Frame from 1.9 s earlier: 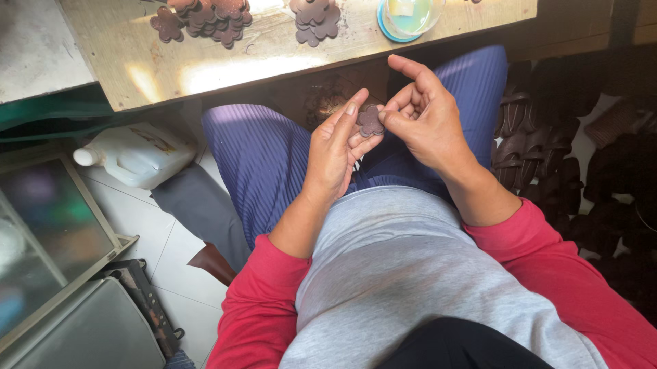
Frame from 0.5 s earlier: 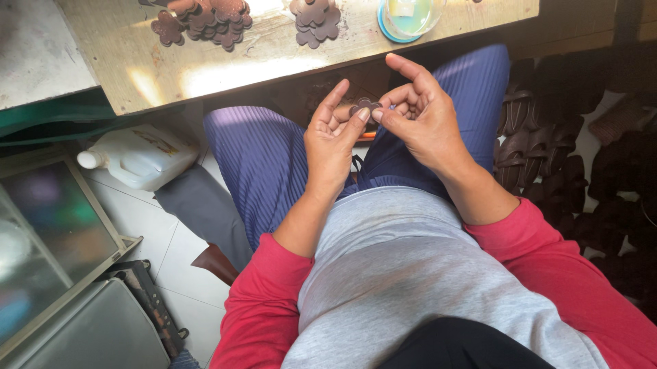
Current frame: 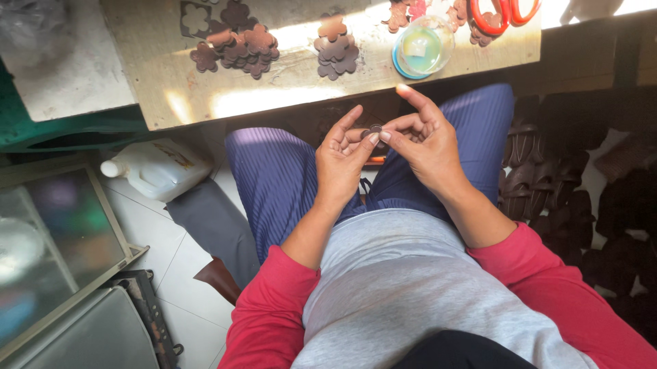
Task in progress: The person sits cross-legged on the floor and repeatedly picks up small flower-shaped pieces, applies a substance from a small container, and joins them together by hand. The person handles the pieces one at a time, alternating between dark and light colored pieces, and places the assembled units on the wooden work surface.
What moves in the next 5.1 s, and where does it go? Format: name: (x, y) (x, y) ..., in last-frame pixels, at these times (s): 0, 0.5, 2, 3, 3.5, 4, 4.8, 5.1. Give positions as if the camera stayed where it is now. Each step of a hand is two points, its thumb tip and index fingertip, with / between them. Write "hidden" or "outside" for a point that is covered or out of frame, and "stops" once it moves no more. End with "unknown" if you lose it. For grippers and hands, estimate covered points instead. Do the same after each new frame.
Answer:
brown layered leather flower: (374, 132) hidden (269, 35) stops
left hand: (374, 138)/(359, 107) (293, 32)/outside (332, 50)/(316, 22) (372, 120)/(362, 86) (371, 120)/(358, 89) (367, 118)/(355, 90) (352, 93)/(352, 77) (336, 18)/outside
right hand: (387, 136)/(402, 91) (398, 121)/(414, 82) (463, 1)/outside (400, 136)/(388, 116) (396, 142)/(385, 116) (408, 136)/(399, 122) (406, 124)/(422, 82) (398, 131)/(415, 88)

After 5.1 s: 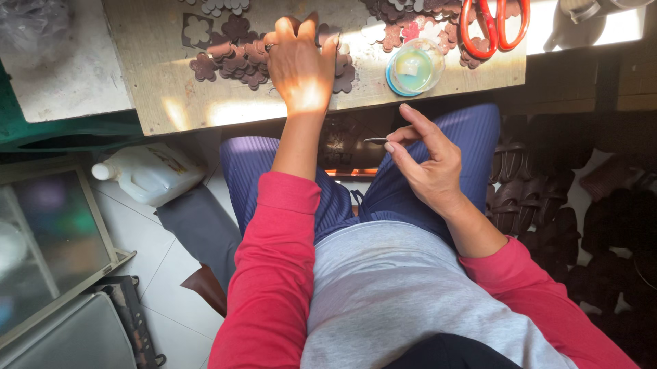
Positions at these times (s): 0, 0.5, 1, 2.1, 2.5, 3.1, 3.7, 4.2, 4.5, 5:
brown flower cutout with white back: (377, 140) (388, 137) (375, 158) (372, 168) (371, 165) (370, 160) (369, 161) (366, 153) (370, 158) (370, 152)
brown leather flower cutout: (326, 36) (341, 51) (363, 162) (369, 169) hidden hidden hidden hidden hidden hidden
left hand: (333, 35)/(312, 16) (340, 56)/(332, 52) (357, 149)/(367, 136) (356, 147)/(366, 137) (374, 168)/(359, 130) (369, 163)/(335, 123) (369, 164)/(334, 125) (364, 156)/(334, 125) (363, 156)/(335, 126) (369, 161)/(339, 121)
right hand: (390, 145)/(406, 105) (404, 140)/(419, 97) (392, 157)/(398, 109) (383, 163)/(391, 111) (383, 163)/(392, 110) (385, 160)/(398, 106) (382, 160)/(398, 106) (379, 159)/(396, 107) stops

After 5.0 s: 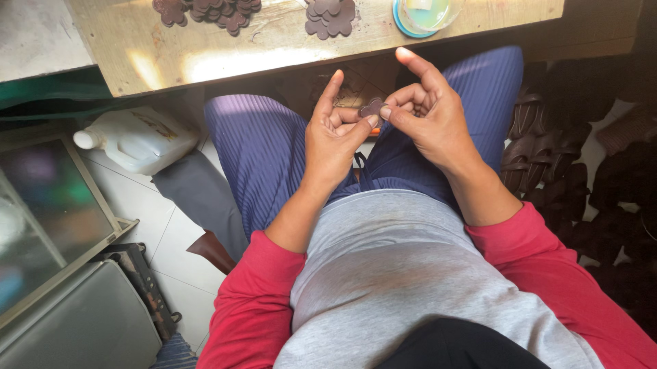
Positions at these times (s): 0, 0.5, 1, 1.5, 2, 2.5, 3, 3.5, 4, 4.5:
brown flower cutout with white back: (373, 109) (371, 118) (374, 104) (310, 51) outside outside stops
brown flower cutout with white back: hidden hidden hidden hidden hidden hidden (387, 59) (365, 82) (361, 91) (370, 84)
left hand: (372, 119)/(336, 73) (371, 128)/(339, 81) (361, 120)/(316, 67) (332, 105)/(293, 58) (237, 7)/outside (309, 48)/(267, 2) (389, 80)/(376, 38) (363, 84)/(364, 72) (358, 82)/(360, 70) (364, 85)/(357, 59)
right hand: (386, 112)/(401, 52) (376, 117)/(391, 59) (362, 109)/(376, 41) (332, 93)/(341, 10) outside outside (410, 62)/outside (394, 50)/(423, 0) (398, 40)/(436, 12) (432, 99)/(430, 70)

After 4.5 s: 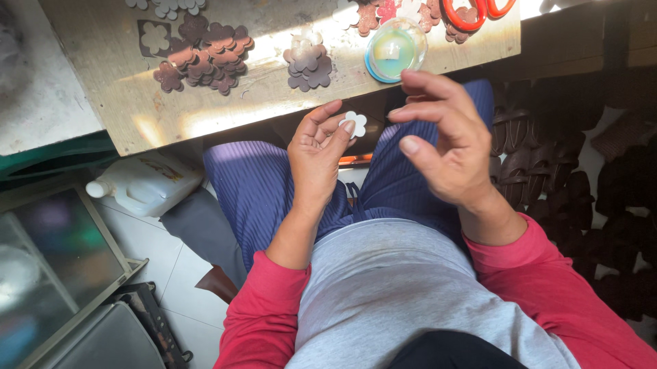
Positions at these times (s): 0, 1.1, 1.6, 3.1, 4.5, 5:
brown flower cutout with white back: (353, 124) (355, 128) (353, 129) (368, 125) (361, 144) (362, 151)
brown leather flower cutout: hidden hidden hidden (291, 64) (354, 142) (359, 152)
left hand: (347, 126)/(339, 102) (340, 131)/(325, 101) (337, 129)/(321, 100) (301, 64)/(292, 47) (342, 141)/(351, 120) (346, 149)/(350, 118)
right hand: (404, 141)/(400, 115) (371, 148)/(355, 126) (375, 147)/(361, 132) (385, 129)/(411, 75) (377, 142)/(385, 84) (376, 145)/(381, 88)

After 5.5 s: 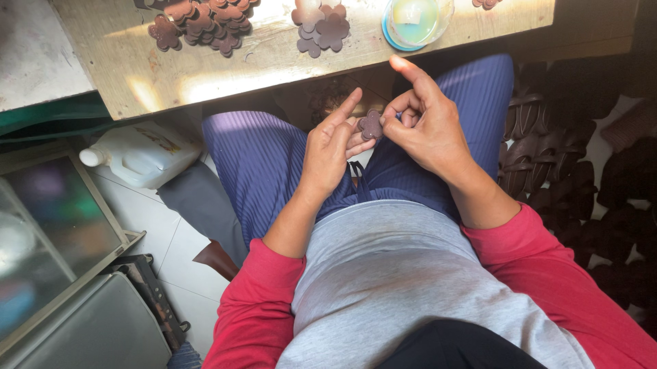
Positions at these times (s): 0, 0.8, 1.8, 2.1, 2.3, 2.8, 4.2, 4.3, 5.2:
brown flower cutout with white back: (371, 124) (361, 121) (368, 118) (371, 117) (372, 119) (283, 51) (249, 14) stops
brown flower cutout with white back: hidden hidden hidden hidden hidden hidden outside outside (369, 82)
left hand: (348, 121)/(355, 91) (361, 121)/(349, 88) (356, 118)/(346, 89) (360, 118)/(352, 88) (366, 123)/(358, 91) (277, 54)/(256, 25) (317, 30)/(315, 5) (320, 29)/(318, 5) (364, 83)/(361, 64)
right hand: (385, 118)/(397, 59) (383, 119)/(397, 60) (370, 148)/(388, 59) (368, 128)/(380, 62) (374, 131)/(381, 65) (366, 126)/(378, 61) outside outside (394, 50)/(420, 16)

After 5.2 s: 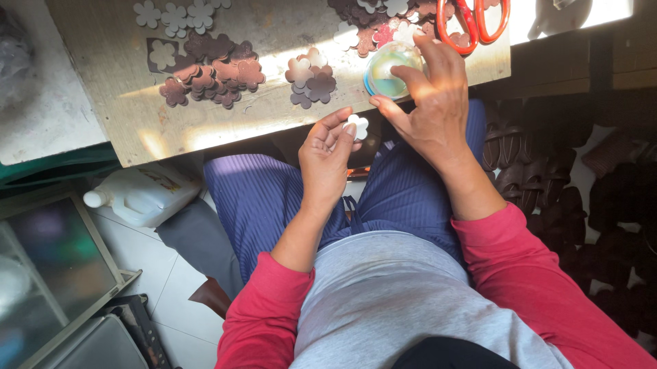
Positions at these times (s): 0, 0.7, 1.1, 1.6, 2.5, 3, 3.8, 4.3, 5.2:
brown flower cutout with white back: (356, 126) (356, 126) (361, 126) (366, 129) (362, 133) (369, 143) (369, 133) (367, 154) (362, 158)
brown leather flower cutout: (321, 83) (321, 83) (321, 83) (321, 83) (321, 83) (321, 83) (314, 96) (357, 156) (361, 159)
left hand: (351, 128)/(348, 111) (349, 129)/(347, 109) (350, 132)/(342, 101) (355, 136)/(343, 101) (346, 135)/(332, 103) (356, 139)/(347, 107) (325, 92)/(318, 89) (349, 151)/(355, 134) (339, 144)/(350, 128)
right hand: (377, 99)/(397, 71) (370, 101)/(404, 83) (420, 159)/(424, 121) (380, 146)/(369, 128) (424, 160)/(418, 131) (383, 140)/(398, 101) (384, 135)/(408, 87) (383, 150)/(395, 99) (374, 152)/(389, 98)

